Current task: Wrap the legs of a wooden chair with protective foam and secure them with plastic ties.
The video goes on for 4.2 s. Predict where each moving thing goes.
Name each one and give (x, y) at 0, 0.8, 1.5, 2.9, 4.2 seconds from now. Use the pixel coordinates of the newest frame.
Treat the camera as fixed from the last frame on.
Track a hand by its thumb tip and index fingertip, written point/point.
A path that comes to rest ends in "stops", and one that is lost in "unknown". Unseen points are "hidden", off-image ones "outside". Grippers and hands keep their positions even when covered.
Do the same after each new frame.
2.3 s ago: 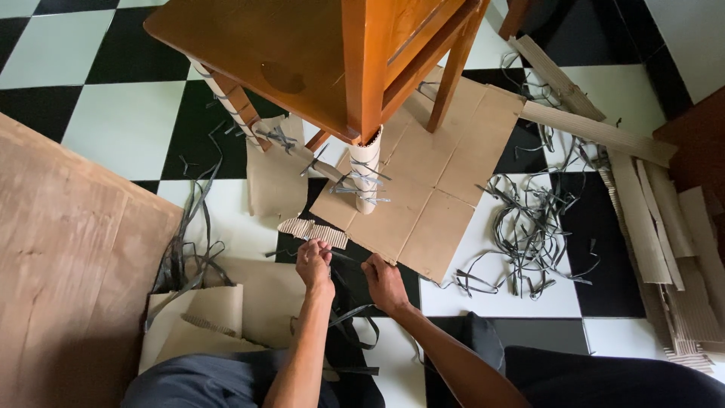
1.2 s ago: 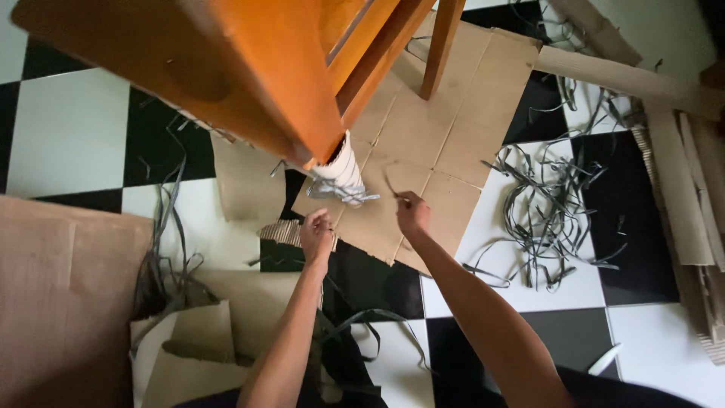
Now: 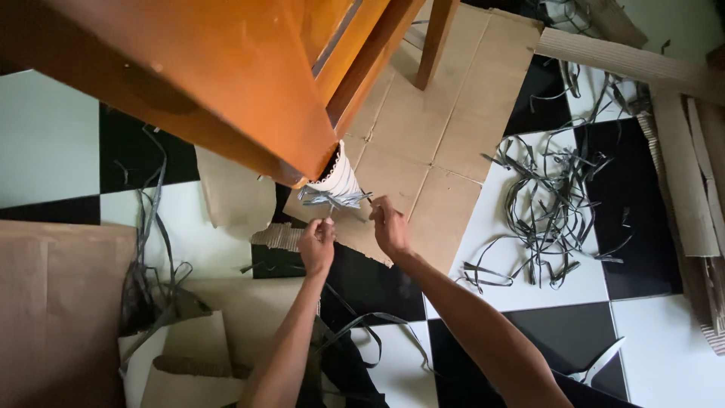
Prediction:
short dark gray plastic tie: (349, 207) (341, 222) (343, 222) (353, 223) (351, 213)
left hand: (330, 222)/(332, 226) (341, 242)/(343, 239) (340, 242)/(343, 246) (349, 226)/(351, 224) (340, 222)/(326, 208)
right hand: (378, 211)/(372, 206) (349, 225)/(349, 228) (345, 235)/(341, 234) (358, 231)/(358, 230) (358, 214)/(364, 215)

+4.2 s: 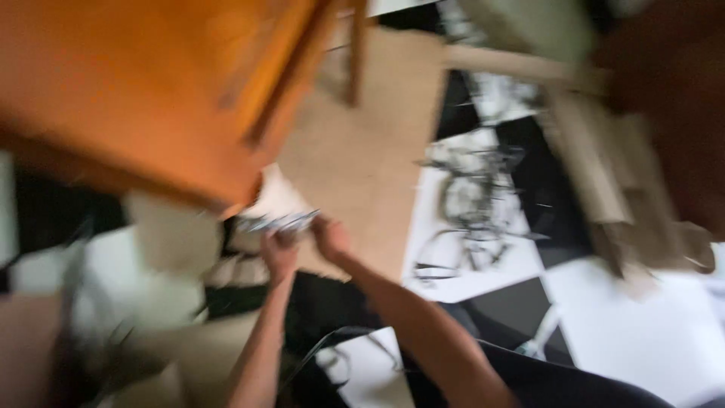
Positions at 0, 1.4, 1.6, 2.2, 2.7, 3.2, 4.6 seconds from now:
left hand: (295, 242)/(279, 230) (313, 228)/(308, 229) (311, 227)/(308, 230) (307, 231)/(307, 233) (298, 231)/(300, 232) (303, 232)/(302, 231) (306, 234)/(304, 236)

